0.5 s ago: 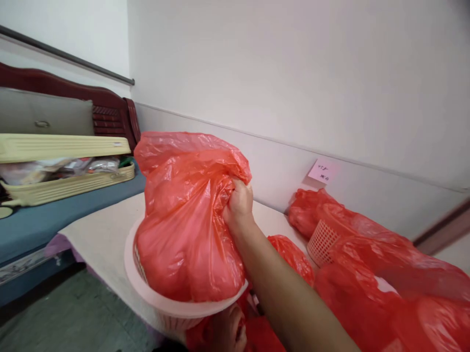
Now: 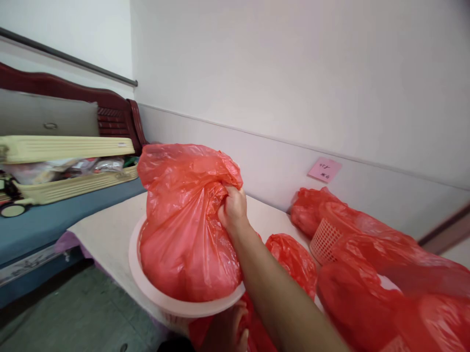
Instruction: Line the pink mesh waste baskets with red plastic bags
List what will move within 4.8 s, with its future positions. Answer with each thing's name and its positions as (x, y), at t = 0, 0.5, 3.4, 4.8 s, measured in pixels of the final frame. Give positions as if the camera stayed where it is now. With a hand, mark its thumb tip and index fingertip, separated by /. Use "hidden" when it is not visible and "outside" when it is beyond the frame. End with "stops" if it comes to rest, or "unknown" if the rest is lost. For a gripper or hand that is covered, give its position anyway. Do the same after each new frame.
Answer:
large pink mesh basket: (180, 305) (180, 305) (180, 305) (189, 289)
puffy red plastic bag: (189, 225) (188, 216) (190, 238) (204, 241)
left hand: (255, 333)/(254, 319) (196, 280)/(190, 233) unknown
right hand: (221, 182)/(226, 173) (216, 183)/(221, 176) (218, 242)/(222, 249) (243, 223)/(239, 226)

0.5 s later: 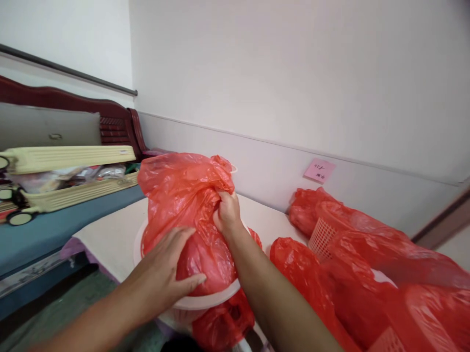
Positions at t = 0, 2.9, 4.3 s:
large pink mesh basket: (184, 301) (184, 301) (192, 283)
puffy red plastic bag: (189, 217) (192, 237) (205, 240)
right hand: (214, 186)/(218, 180) (218, 240)/(221, 246) (240, 222)/(237, 225)

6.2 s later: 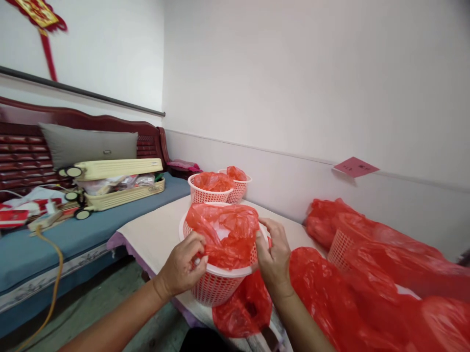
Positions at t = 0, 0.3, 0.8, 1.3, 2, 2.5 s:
large pink mesh basket: (219, 266) (222, 263) (220, 262) (172, 241) (175, 222) (176, 222)
puffy red plastic bag: (222, 233) (220, 234) (220, 235) (171, 215) (173, 202) (174, 201)
left hand: (203, 256)/(203, 257) (190, 250)/(191, 241) (188, 229)/(185, 241) (143, 223)/(141, 233) (163, 215)/(165, 221) (168, 226)/(168, 234)
right hand: (259, 233)/(257, 221) (232, 249)/(228, 248) (250, 245)/(243, 243) (245, 262)/(244, 250) (220, 304)/(216, 296) (223, 302)/(219, 298)

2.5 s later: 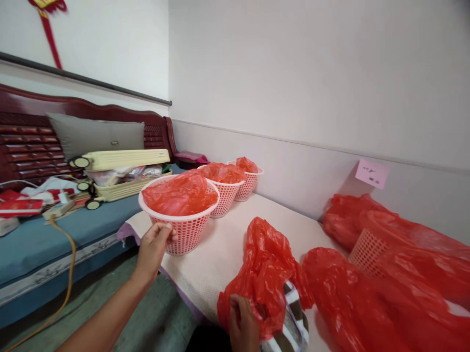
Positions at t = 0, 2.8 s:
left hand: (173, 222)/(172, 230) (209, 213)/(200, 212)
right hand: (233, 304)/(228, 298) (231, 315)/(225, 308)

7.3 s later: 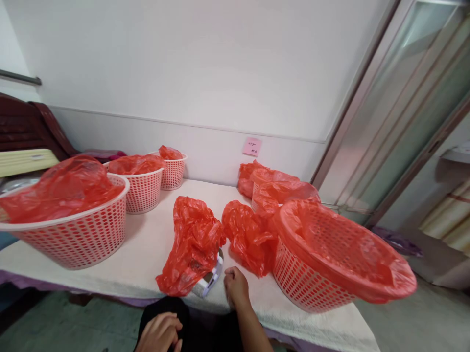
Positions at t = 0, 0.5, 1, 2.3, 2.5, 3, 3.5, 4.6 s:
striped cloth: (210, 277) (210, 277) (210, 277) (210, 277) (210, 277) (208, 285) (214, 256) (195, 282)
left hand: (173, 335)/(175, 342) (178, 279)/(171, 264) (180, 263)/(181, 257) (166, 251)/(170, 256) (160, 253)/(164, 256) (177, 251)/(176, 243) unknown
right hand: (228, 277)/(225, 276) (228, 276)/(226, 274) (228, 269)/(225, 269) (232, 253)/(230, 251) (236, 253)/(234, 251) (226, 260)/(220, 255) (191, 278)/(185, 271) (229, 262)/(226, 254)

